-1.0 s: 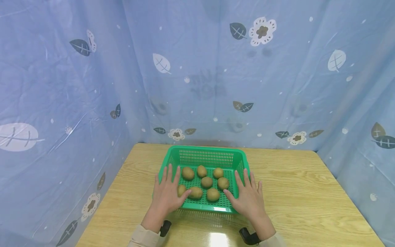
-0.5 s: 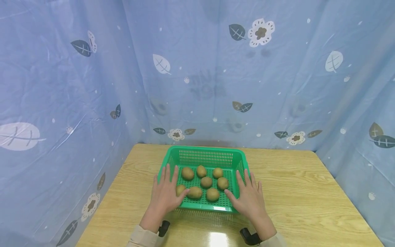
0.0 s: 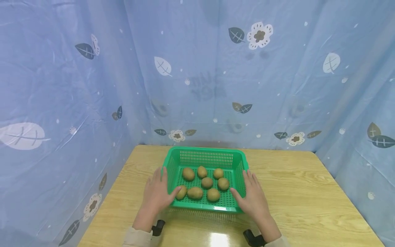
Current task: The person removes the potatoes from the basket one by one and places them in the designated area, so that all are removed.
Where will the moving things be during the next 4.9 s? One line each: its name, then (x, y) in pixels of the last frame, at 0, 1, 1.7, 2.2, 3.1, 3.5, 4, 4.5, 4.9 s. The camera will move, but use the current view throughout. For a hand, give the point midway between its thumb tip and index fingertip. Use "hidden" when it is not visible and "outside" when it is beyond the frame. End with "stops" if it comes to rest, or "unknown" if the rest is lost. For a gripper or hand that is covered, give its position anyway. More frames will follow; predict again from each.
left hand: (173, 178) (160, 181) stops
right hand: (239, 181) (244, 179) (240, 175) (238, 168) (230, 155) (224, 156) (216, 159) (218, 160) (220, 164)

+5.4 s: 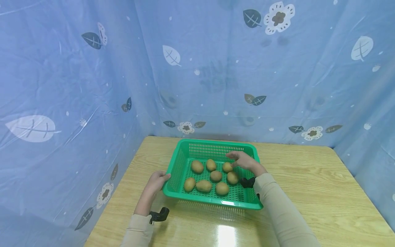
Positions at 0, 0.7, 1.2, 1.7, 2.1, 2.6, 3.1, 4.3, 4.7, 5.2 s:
small yellowish potato: (228, 167) (228, 167) (228, 167) (228, 167) (227, 166) (227, 166) (227, 165) (224, 156) (225, 153) (228, 147)
right hand: (229, 161) (231, 164) (230, 166) (229, 166) (228, 167) (228, 166) (228, 165) (224, 155) (225, 152) (228, 147)

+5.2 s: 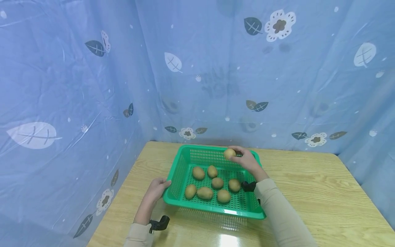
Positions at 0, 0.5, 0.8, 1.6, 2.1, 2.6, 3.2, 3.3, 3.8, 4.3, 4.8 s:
small yellowish potato: (230, 154) (233, 151) (238, 150) (261, 149) (273, 158) (277, 167) (275, 176) stops
right hand: (229, 153) (234, 151) (239, 149) (263, 147) (275, 157) (280, 166) (277, 173) stops

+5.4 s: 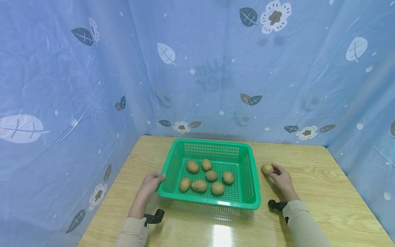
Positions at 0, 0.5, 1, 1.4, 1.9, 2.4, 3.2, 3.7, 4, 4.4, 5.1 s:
right hand: (271, 168) (277, 167) (282, 165) (281, 159) (275, 152) (268, 148) (260, 145) (257, 144) (253, 144) (245, 145) (233, 146)

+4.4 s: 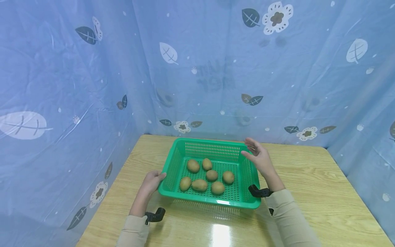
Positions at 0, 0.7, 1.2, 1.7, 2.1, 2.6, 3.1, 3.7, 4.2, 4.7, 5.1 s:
right hand: (246, 145) (234, 146) (229, 151) (227, 156) (226, 160) (228, 167) (228, 170) (230, 173) (229, 175) stops

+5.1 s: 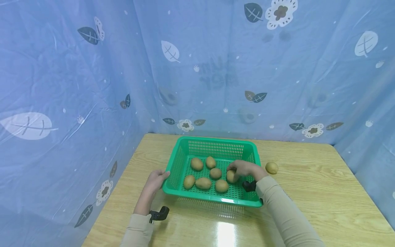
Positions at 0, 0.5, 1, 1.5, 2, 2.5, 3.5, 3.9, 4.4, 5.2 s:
round brown potato: (232, 176) (230, 170) (228, 164) (228, 161) (228, 159) (231, 156) (237, 151) (244, 149) (259, 147) (277, 157)
right hand: (232, 175) (230, 169) (227, 163) (227, 160) (228, 158) (230, 154) (236, 149) (244, 147) (260, 144) (279, 153)

